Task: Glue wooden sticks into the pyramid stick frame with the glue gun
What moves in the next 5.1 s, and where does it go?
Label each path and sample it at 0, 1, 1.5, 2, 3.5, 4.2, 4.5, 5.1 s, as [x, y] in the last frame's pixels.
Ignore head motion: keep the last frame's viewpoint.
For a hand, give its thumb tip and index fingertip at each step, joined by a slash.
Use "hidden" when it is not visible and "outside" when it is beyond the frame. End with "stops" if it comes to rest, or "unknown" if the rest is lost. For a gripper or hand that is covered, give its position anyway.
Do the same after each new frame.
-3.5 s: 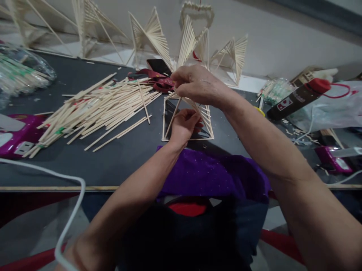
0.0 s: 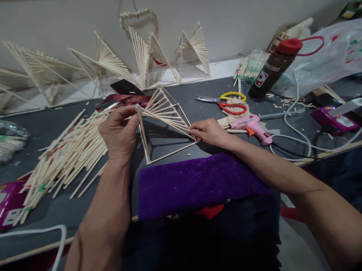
right hand: [190, 132]/[188, 137] [191, 130]/[189, 134] [192, 130]/[191, 130] [191, 129]/[190, 131] [192, 128]/[194, 129] [193, 122]/[194, 123] [193, 120]/[193, 121] [194, 119]/[191, 122]

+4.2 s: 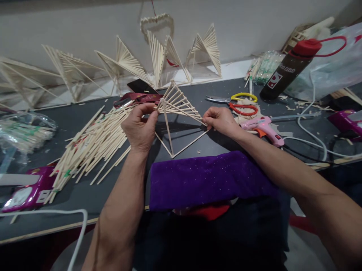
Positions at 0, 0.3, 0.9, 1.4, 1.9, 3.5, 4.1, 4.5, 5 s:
pyramid frame of wooden sticks: [176, 114] [176, 115] [176, 116] [176, 116] [175, 111] [177, 118] [182, 119] stops
left hand: [155, 112]/[155, 106] [155, 113]/[156, 108] [156, 112]/[155, 108] [156, 112]/[154, 107] [156, 115]/[157, 110] [151, 110]/[153, 106] [185, 114]/[187, 119] [188, 112]/[191, 114] [187, 114]/[190, 112]
right hand: [203, 120]/[204, 121] [203, 118]/[203, 119] [205, 118]/[201, 120] [207, 122]/[208, 123] [205, 111]/[203, 112] [202, 108]/[200, 110] [204, 106]/[204, 110] [204, 106]/[204, 110] [201, 108]/[200, 111]

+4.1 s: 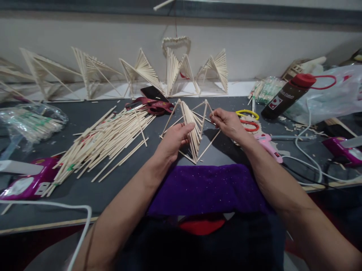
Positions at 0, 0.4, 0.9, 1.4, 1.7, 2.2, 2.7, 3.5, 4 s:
left hand: [196, 124]/[196, 128] [198, 122]/[200, 124] [197, 124]/[199, 122] [196, 123]/[198, 122] [197, 123]/[199, 123] [193, 121]/[194, 121] [198, 126]/[197, 119] [191, 125]/[193, 122] [190, 121]/[193, 119]
right hand: [212, 119]/[212, 121] [212, 118]/[211, 122] [209, 119]/[208, 122] [209, 119]/[207, 122] [210, 120]/[207, 122] [224, 111]/[224, 119] [226, 106]/[224, 111] [222, 112]/[219, 118] [270, 139]/[266, 138]

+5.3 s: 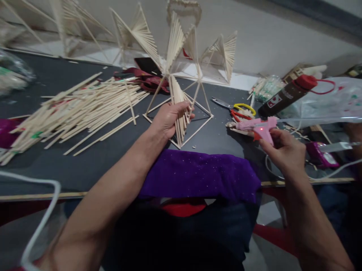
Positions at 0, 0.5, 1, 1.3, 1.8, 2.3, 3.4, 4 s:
pink hot glue gun: [259, 127] [254, 138] [234, 127] [226, 124] [220, 125] hidden [215, 127] [214, 128]
right hand: [259, 142]/[266, 133] [255, 150]/[261, 144] [226, 141]/[222, 139] [219, 140]/[216, 132] [215, 139]/[215, 140] unknown

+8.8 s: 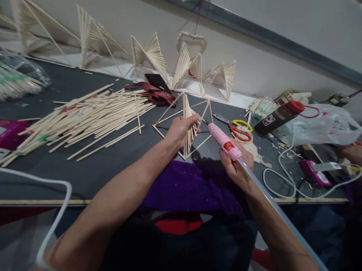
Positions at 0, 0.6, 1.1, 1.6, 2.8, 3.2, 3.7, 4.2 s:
pyramid frame of wooden sticks: [187, 123] [186, 123] [197, 123] [196, 121] [192, 119] stops
pink hot glue gun: [225, 142] [228, 145] [255, 141] [262, 142] [256, 148] [254, 146] [263, 137] [247, 134]
left hand: [200, 115]/[197, 121] [194, 115]/[191, 120] [194, 116]/[194, 115] [198, 110]/[197, 108] [192, 110]/[189, 101] [190, 111]/[186, 104] stops
right hand: [222, 153]/[223, 140] [224, 154]/[225, 141] [242, 152]/[238, 151] [255, 149]/[250, 154] [253, 151]/[252, 153] [251, 151]/[253, 156] [264, 139]/[262, 147] [251, 136]/[249, 148]

